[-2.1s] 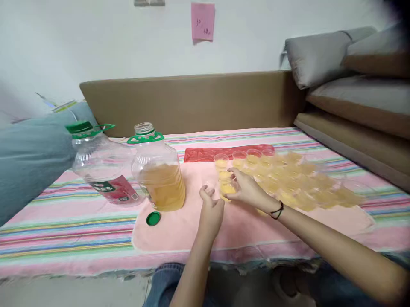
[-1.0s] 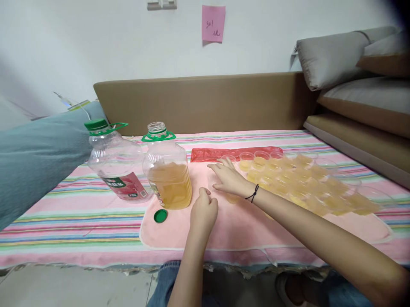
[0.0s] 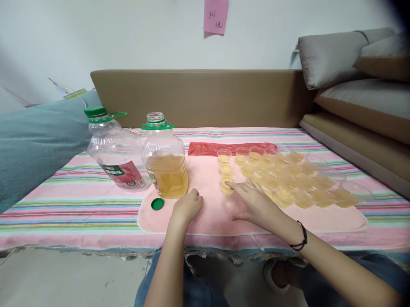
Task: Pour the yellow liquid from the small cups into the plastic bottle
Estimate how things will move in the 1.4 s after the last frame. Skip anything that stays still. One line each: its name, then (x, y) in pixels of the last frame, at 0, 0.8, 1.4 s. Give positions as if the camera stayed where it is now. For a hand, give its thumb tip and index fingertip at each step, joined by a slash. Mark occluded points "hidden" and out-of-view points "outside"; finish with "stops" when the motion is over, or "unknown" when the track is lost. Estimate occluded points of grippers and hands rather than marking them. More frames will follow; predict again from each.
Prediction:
left hand: (199, 198)/(201, 201) (138, 174)/(148, 178) (136, 167)/(151, 162)
right hand: (233, 215)/(225, 186) (226, 154)/(222, 165) (165, 182)/(180, 159)

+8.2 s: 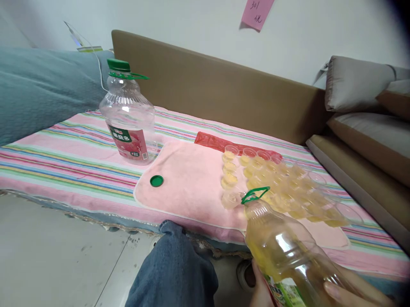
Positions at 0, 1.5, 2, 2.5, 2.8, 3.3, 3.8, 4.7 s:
large plastic bottle of yellow liquid: hidden hidden hidden hidden (287, 253) (302, 258) (322, 241) (178, 139)

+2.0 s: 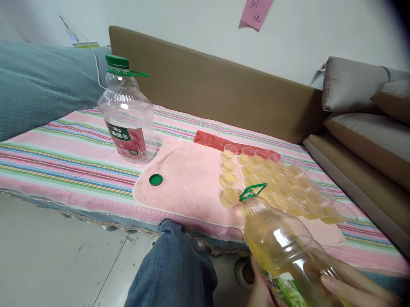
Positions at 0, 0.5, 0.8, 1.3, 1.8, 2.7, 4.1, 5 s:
large plastic bottle of yellow liquid: hidden hidden (284, 249) (300, 253) (320, 235) (177, 138) (177, 129) (174, 135)
green bottle cap: (156, 180) (156, 180) (156, 180) (156, 180) (156, 180) (156, 180) (170, 161) (176, 81)

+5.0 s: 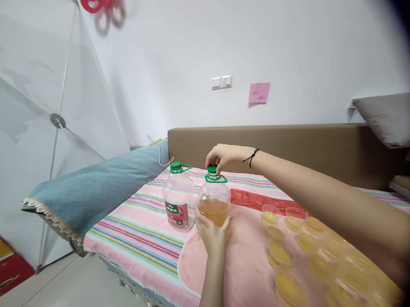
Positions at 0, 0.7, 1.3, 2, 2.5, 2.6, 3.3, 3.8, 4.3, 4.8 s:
left hand: (225, 214)/(194, 205) (224, 217)/(197, 208) (225, 218)/(199, 208) (226, 217)/(199, 207) (225, 216)/(198, 206) (225, 216)/(197, 206) (231, 213)/(203, 203) outside/(313, 220) outside/(315, 219) outside/(324, 224)
right hand: (218, 174)/(208, 170) (220, 173)/(207, 173) (221, 178)/(209, 173) (211, 179)/(218, 174) (205, 176)/(217, 174) (205, 174)/(216, 173) outside/(400, 228) outside outside outside

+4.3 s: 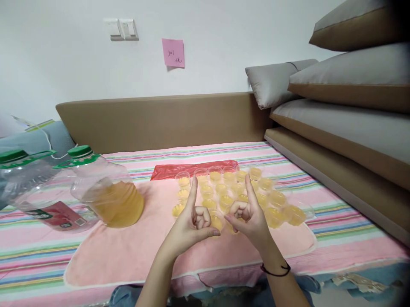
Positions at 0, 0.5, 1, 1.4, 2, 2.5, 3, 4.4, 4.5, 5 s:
large plastic bottle of yellow liquid: (109, 191) (109, 191) (109, 191) (109, 191) (109, 191) (114, 197) (114, 196) (108, 196) (109, 196) (103, 217)
green bottle cap: (80, 151) (80, 151) (80, 151) (80, 151) (80, 151) (87, 161) (85, 159) (158, 211) stops
left hand: (221, 229)/(190, 183) (224, 236)/(195, 185) (220, 230)/(194, 183) (141, 211)/(153, 218) (111, 215)/(76, 215) (130, 211)/(89, 210) (130, 210)/(85, 211) (131, 210)/(88, 209) (129, 211)/(86, 209) (114, 236)/(78, 213)
right hand: (225, 212)/(248, 177) (223, 214)/(242, 177) (230, 214)/(237, 182) (230, 218)/(230, 231) (80, 162)/(94, 160) (62, 170)/(93, 163) (76, 168)/(86, 167) (113, 214)/(118, 185) (112, 216)/(120, 187) (98, 238)/(122, 202)

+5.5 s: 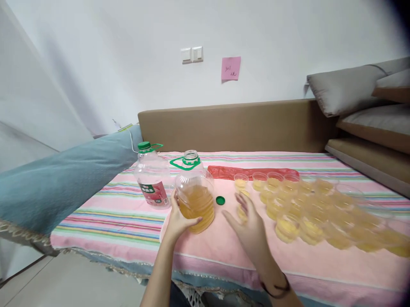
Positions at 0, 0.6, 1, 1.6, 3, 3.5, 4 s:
small clear plastic cup: (250, 232) (252, 231) (253, 231) (249, 214) (200, 148) (199, 146) (198, 145)
left hand: (201, 216)/(177, 188) (199, 216)/(178, 188) (201, 217)/(173, 188) (199, 216)/(170, 187) (191, 207)/(176, 189) stops
right hand: (224, 213)/(237, 196) (248, 235)/(257, 221) (245, 233)/(253, 218) (243, 218)/(247, 193) (198, 155)/(195, 141) stops

